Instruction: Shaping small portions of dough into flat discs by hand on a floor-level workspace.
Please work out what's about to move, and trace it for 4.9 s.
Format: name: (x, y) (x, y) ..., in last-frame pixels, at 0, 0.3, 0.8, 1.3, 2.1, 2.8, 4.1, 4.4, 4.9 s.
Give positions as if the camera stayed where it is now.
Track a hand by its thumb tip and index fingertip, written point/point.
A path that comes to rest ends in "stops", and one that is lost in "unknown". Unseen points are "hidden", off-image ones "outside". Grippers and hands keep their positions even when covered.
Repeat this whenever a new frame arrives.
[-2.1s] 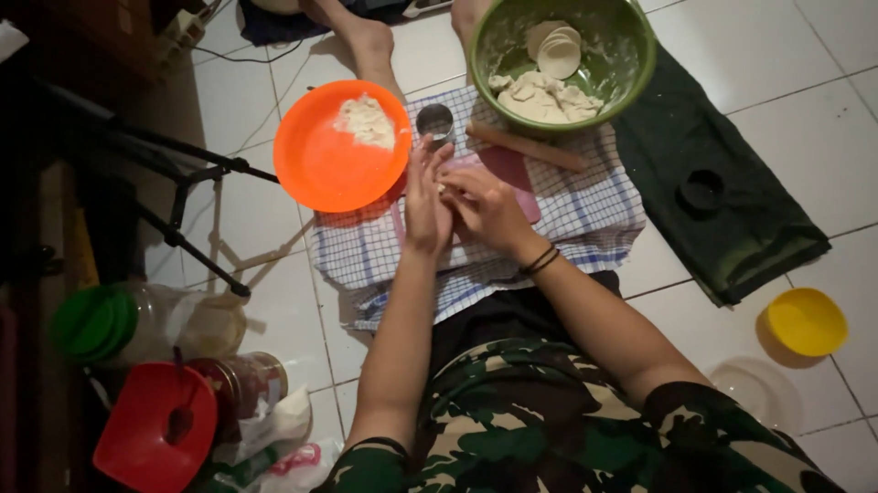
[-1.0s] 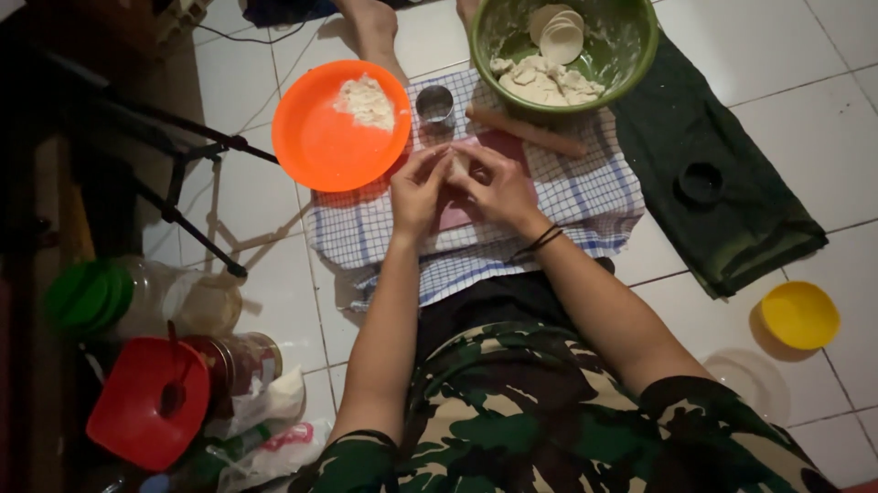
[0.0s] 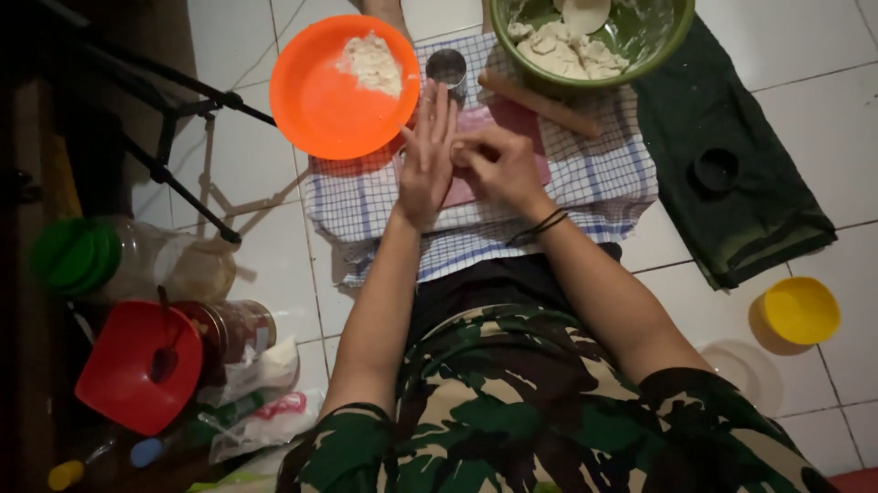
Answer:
small piece of white dough: (457, 148) (471, 134) (449, 136) (467, 120) (462, 134) (405, 164) hidden hidden hidden
orange flour bowl: (344, 88) (344, 88) (344, 88) (344, 88) (344, 88) (344, 88) (341, 98) (336, 106) (344, 102)
wooden rolling pin: (539, 104) (539, 104) (539, 104) (539, 104) (539, 104) (523, 135) (560, 119) stops
left hand: (406, 130)/(429, 84) (396, 135)/(423, 86) (378, 139)/(408, 105) (445, 124)/(444, 103) (465, 133)/(459, 124) (396, 142)/(395, 125) (364, 169)/(354, 163) (362, 146)/(354, 139) (372, 136)/(360, 136)
right hand: (463, 157)/(455, 141) (469, 144)/(467, 120) (452, 144)/(446, 127) (466, 126)/(471, 99) (452, 151)/(452, 121) (528, 148)/(531, 133) (401, 121)/(393, 108) (393, 119)/(396, 117) (398, 108)/(387, 102)

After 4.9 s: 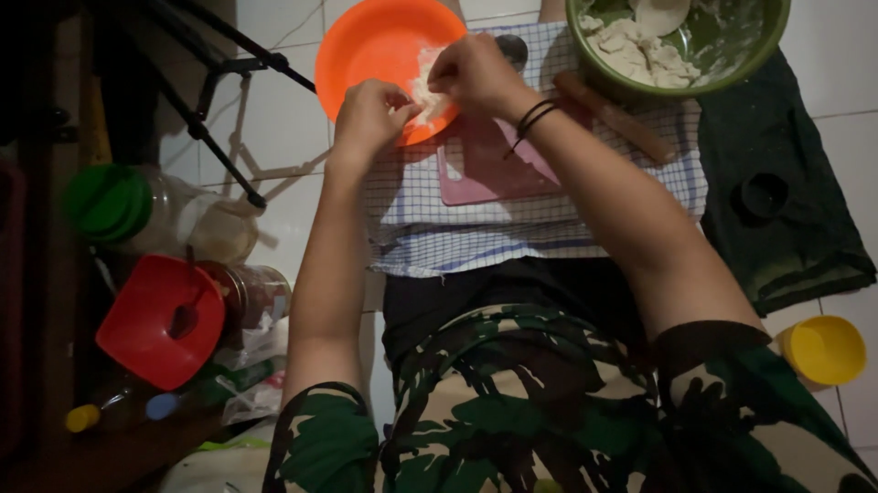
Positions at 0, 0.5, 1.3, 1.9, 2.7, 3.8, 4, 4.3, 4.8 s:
left hand: (413, 111)/(401, 110) (472, 150)/(465, 138) (481, 199)/(476, 158) (482, 200)/(471, 146) (483, 202)/(469, 156) (482, 200)/(469, 158) (481, 198)/(468, 157) (482, 200)/(462, 171) (469, 179)/(465, 161)
right hand: (444, 84)/(434, 77) (505, 143)/(500, 131) (497, 188)/(487, 145) (506, 193)/(492, 165) (505, 159)/(497, 122) (520, 184)/(507, 150) (526, 192)/(512, 160) (505, 162)/(493, 127) (521, 158)/(517, 124)

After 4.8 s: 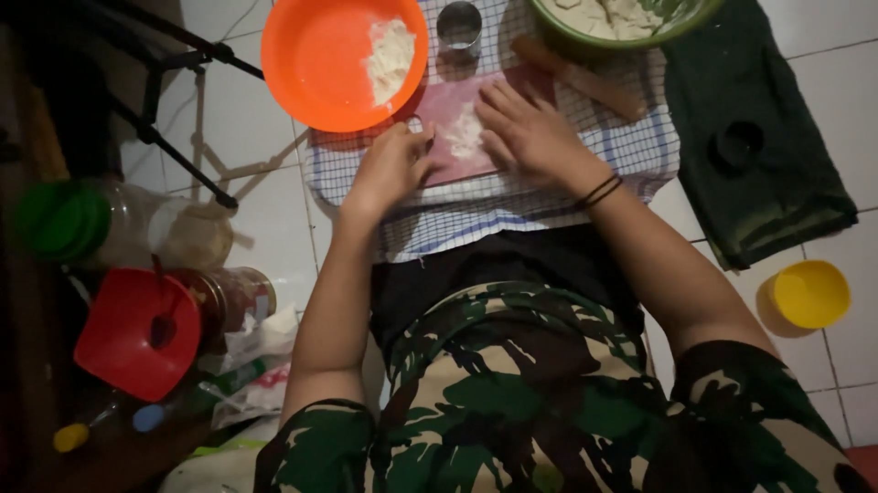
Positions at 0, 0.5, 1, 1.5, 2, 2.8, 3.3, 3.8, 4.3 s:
small piece of white dough: hidden hidden hidden hidden hidden hidden (459, 89) (475, 99) (479, 92)
blue and white checked cloth: (487, 193) (487, 193) (488, 191) (466, 202) (475, 239) (485, 191) stops
left hand: (437, 165)/(431, 147) (445, 215)/(434, 205) (448, 246)/(444, 233) (442, 256)/(443, 255) (437, 264)/(437, 260) (444, 227)/(463, 184) (481, 102)/(458, 59) (480, 91)/(472, 84) (490, 109)/(478, 82)
right hand: (486, 139)/(479, 103) (491, 120)/(503, 125) (487, 133)/(496, 134) (459, 224)/(436, 163) (452, 218)/(461, 227) (481, 102)/(476, 109) (493, 75)/(490, 63) (466, 113)/(469, 79) (478, 98)/(481, 75)

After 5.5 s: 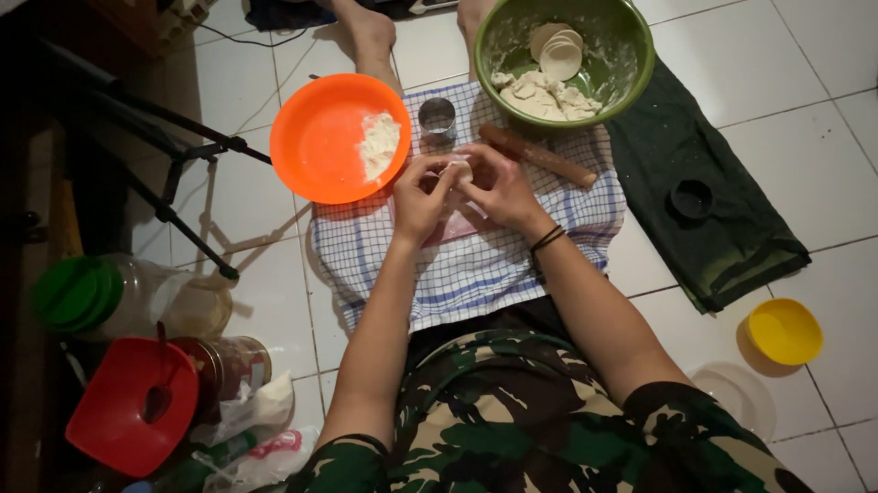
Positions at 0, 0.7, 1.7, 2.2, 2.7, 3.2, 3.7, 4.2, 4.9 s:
small piece of white dough: (461, 171) (452, 163) (453, 163) (431, 151) (432, 150) (459, 161) (465, 168) (463, 169) (461, 162)
left hand: (463, 168)/(457, 160) (454, 164)/(444, 141) (452, 166)/(449, 157) (417, 149)/(422, 143) (424, 147)/(423, 133) (444, 157)/(449, 156) (459, 170)/(456, 147) (467, 174)/(461, 146) (451, 162)/(449, 149)
right hand: (452, 185)/(451, 148) (456, 176)/(456, 148) (457, 173)/(458, 158) (452, 191)/(451, 182) (452, 205)/(452, 188) (455, 164)/(468, 146) (470, 158)/(471, 146) (469, 166)/(465, 155) (460, 173)/(467, 134)

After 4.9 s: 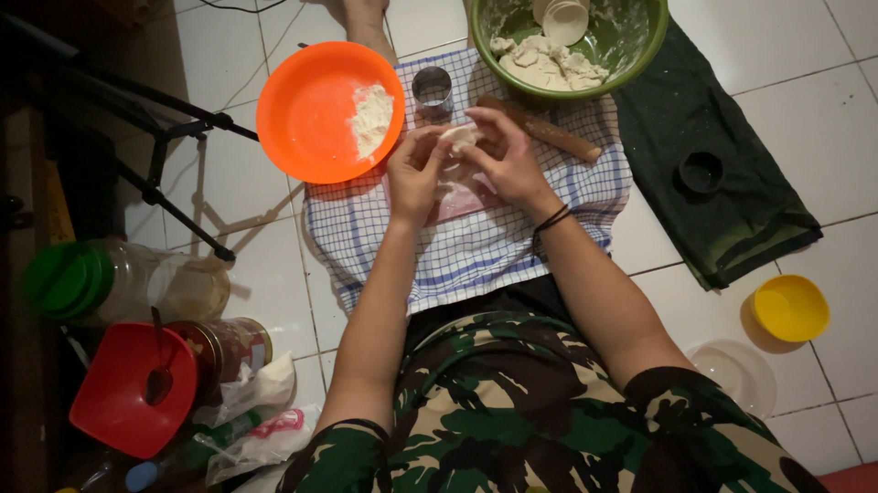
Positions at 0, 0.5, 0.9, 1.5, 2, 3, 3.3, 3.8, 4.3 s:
right hand: (458, 150)/(465, 108) (460, 146)/(459, 122) (456, 150)/(459, 116) (450, 159)/(450, 119) (450, 171)/(450, 118) (456, 153)/(459, 102) (460, 150)/(462, 100) (458, 151)/(461, 102) (456, 156)/(462, 98)

